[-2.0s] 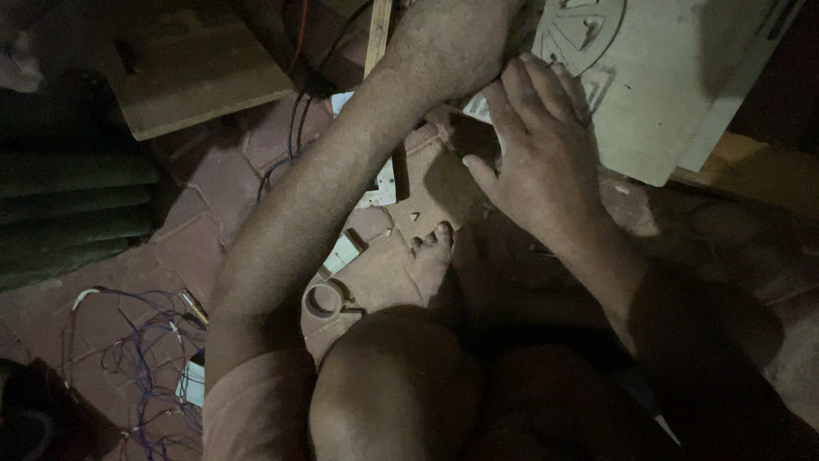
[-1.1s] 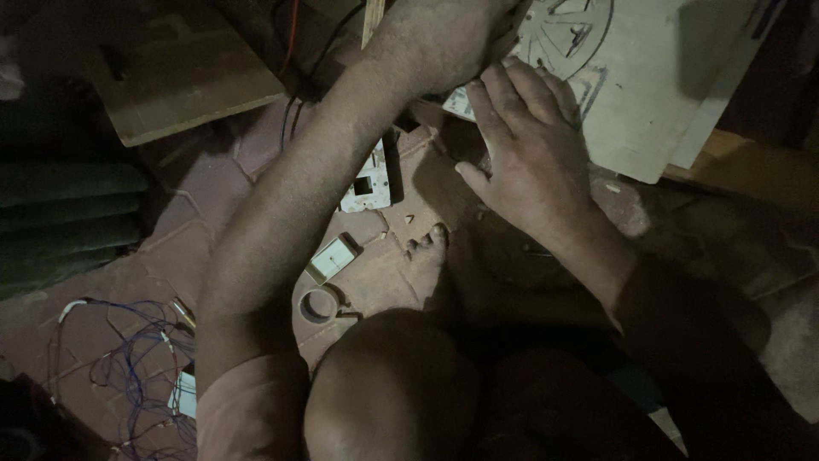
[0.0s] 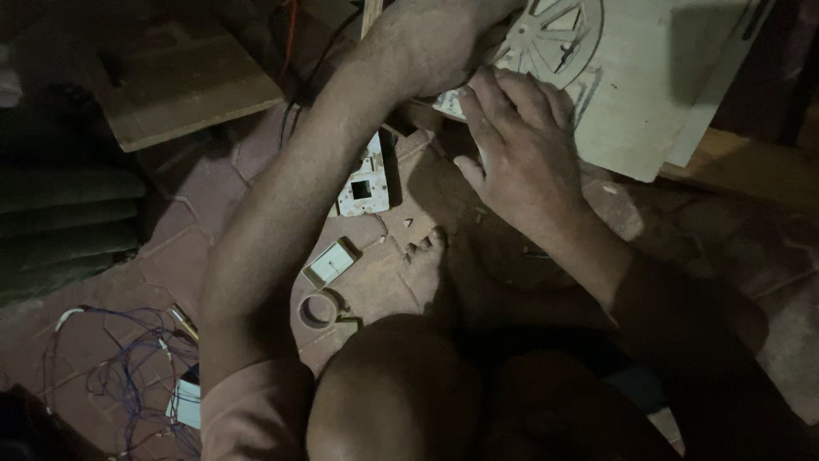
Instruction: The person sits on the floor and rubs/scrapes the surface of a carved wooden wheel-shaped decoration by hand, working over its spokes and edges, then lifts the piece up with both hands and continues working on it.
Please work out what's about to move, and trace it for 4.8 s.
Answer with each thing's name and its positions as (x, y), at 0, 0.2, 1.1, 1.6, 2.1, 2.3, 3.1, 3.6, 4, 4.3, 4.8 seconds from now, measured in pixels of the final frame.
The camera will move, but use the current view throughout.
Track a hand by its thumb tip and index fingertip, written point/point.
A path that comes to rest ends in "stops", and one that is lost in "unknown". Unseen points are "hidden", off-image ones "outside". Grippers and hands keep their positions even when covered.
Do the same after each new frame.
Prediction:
small sanding block: (491, 35) (490, 38) (503, 51) stops
left hand: (501, 40)/(514, 4) (499, 37)/(510, 7) (496, 59)/(502, 21) (501, 53)/(496, 17) (508, 55)/(503, 15) (498, 60)/(490, 27) (508, 48)/(504, 20) (500, 57)/(497, 21) (513, 38)/(499, 20) (516, 33)/(504, 21) (513, 37)/(506, 21)
right hand: (459, 168)/(468, 97) (466, 156)/(469, 104) (488, 129)/(481, 118) (482, 130)/(476, 120) (483, 130)/(471, 120) (484, 138)/(473, 123) stops

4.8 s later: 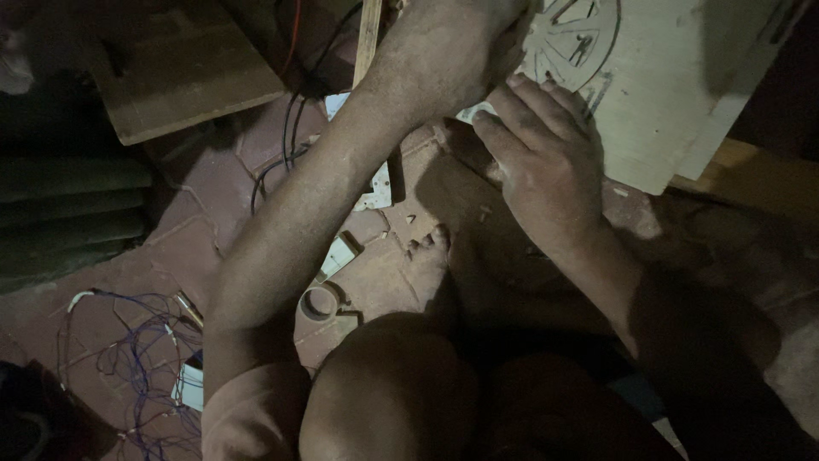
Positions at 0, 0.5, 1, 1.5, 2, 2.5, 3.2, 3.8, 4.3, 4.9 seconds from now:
small sanding block: (514, 42) (512, 48) (511, 54) (514, 60) (516, 59) (514, 58) (521, 48) (523, 42) (525, 40) (514, 47)
left hand: (525, 28)/(519, 11) (515, 44)/(511, 16) (516, 54)/(510, 20) (520, 52)/(507, 26) (511, 60)/(505, 21) (512, 52)/(501, 29) (519, 37)/(506, 12) (523, 37)/(512, 2) (519, 42)/(509, 9) (524, 38)/(511, 16)
right hand: (495, 133)/(483, 121) (493, 133)/(485, 122) (498, 131)/(492, 130) (502, 131)/(498, 132) (502, 128)/(503, 136) (498, 126)/(499, 131) stops

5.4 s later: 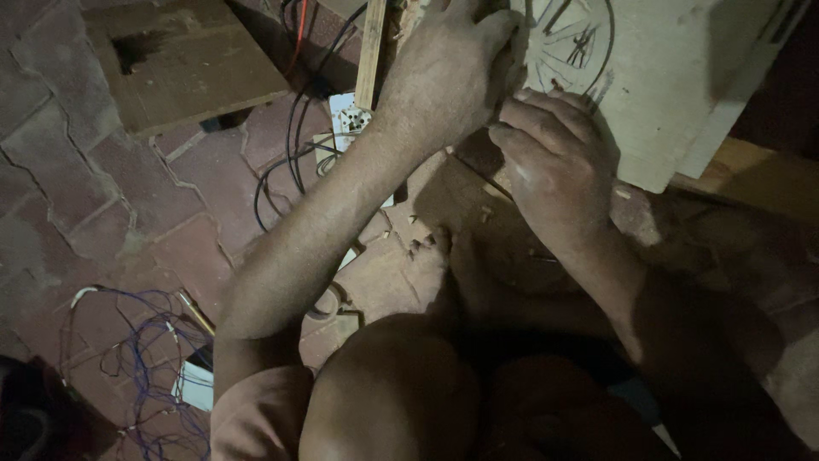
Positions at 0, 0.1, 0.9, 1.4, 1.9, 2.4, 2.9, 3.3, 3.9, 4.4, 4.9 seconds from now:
small sanding block: (511, 60) (509, 59) (508, 61) (509, 58) (508, 51) (510, 47) (507, 47) (515, 43) (520, 40) (514, 47) (513, 56)
left hand: (516, 53)/(507, 26) (518, 60)/(506, 29) (516, 54)/(507, 29) (520, 47)/(506, 22) (513, 45)/(501, 19) (521, 40)/(514, 14) (520, 37)/(517, 10) (523, 35)/(516, 12) (532, 33)/(524, 13) (524, 49)/(511, 22) (517, 50)/(508, 15)
right hand: (503, 135)/(499, 133) (504, 135)/(499, 135) (505, 135)/(502, 134) (503, 135)/(501, 135) (502, 138)/(498, 135) (497, 149)/(498, 137) (500, 160)/(489, 145) (491, 169)/(493, 140) (488, 170)/(495, 139) (484, 168)/(489, 137) (486, 158)/(493, 139)

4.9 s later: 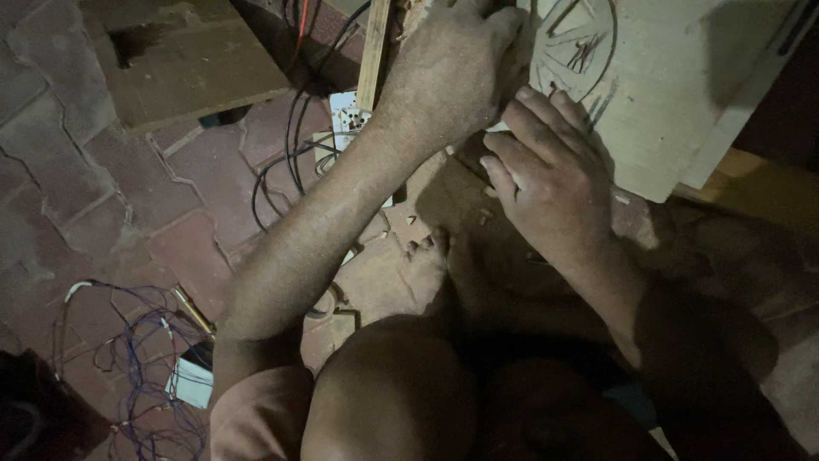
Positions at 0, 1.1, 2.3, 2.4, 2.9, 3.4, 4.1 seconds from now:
small sanding block: (514, 58) (504, 59) (507, 48) (505, 49) (494, 48) (511, 45) (520, 38)
left hand: (519, 52)/(511, 16) (511, 52)/(502, 24) (519, 38)/(515, 12) (517, 40)/(512, 14) (505, 34)/(500, 12) (528, 33)/(515, 12) (531, 23)/(519, 9)
right hand: (485, 159)/(493, 141) (477, 168)/(488, 143) (476, 166)/(489, 144) (473, 173)/(485, 144) (474, 176)/(483, 136) (478, 174)/(486, 139) (482, 170)/(492, 138)

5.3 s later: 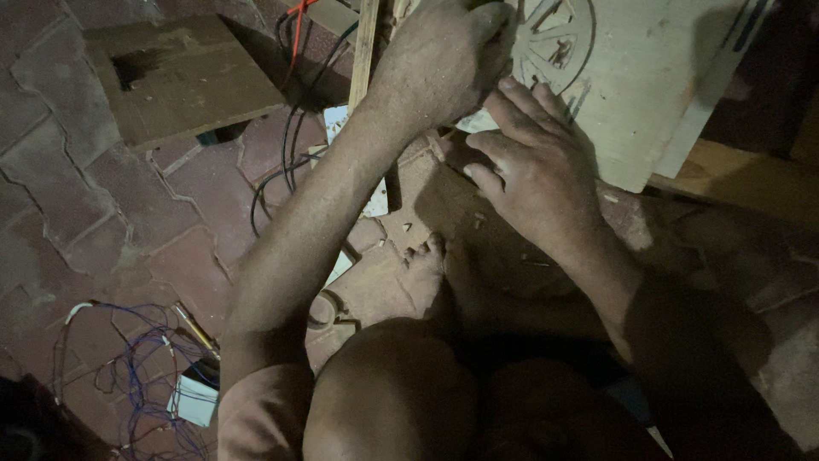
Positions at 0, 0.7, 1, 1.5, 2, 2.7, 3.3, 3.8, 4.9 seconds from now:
small sanding block: (495, 51) (489, 52) (485, 54) (479, 56) (486, 52) (486, 48) (478, 47) (475, 47) (484, 49)
left hand: (510, 39)/(499, 20) (497, 37)/(494, 15) (492, 43)/(488, 20) (487, 41)/(481, 21) (496, 41)/(492, 21) (498, 40)/(492, 21) (493, 32)/(487, 7) (486, 40)/(480, 16) (493, 46)/(493, 13)
right hand: (468, 173)/(479, 145) (467, 173)/(477, 141) (466, 169)/(475, 139) (464, 167)/(474, 140) (463, 171)/(473, 142) (462, 187)/(473, 139) (458, 191)/(469, 143) (458, 192)/(469, 141) (464, 190)/(470, 149)

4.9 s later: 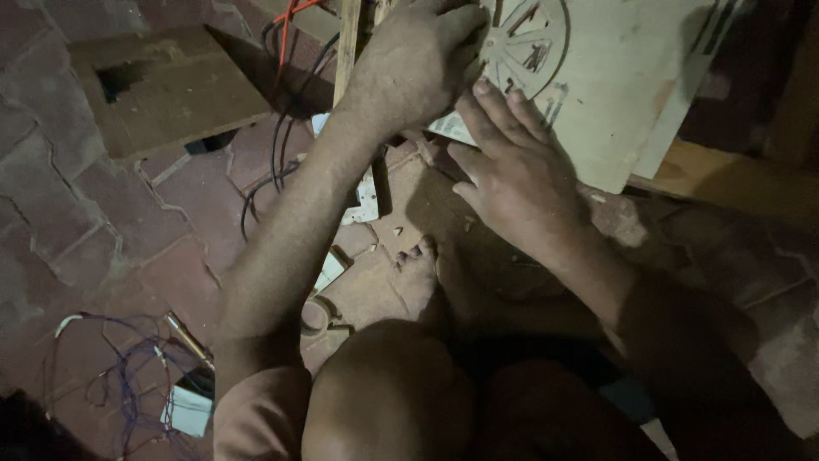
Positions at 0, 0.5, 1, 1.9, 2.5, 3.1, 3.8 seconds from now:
small sanding block: (470, 54) (473, 50) (467, 51) (475, 54) (478, 54) (487, 53) (478, 55)
left hand: (478, 51)/(478, 18) (484, 40)/(478, 20) (478, 42)/(475, 10) (486, 43)/(487, 12) (484, 47)/(484, 19) (496, 44)/(489, 17) (484, 43)/(482, 17)

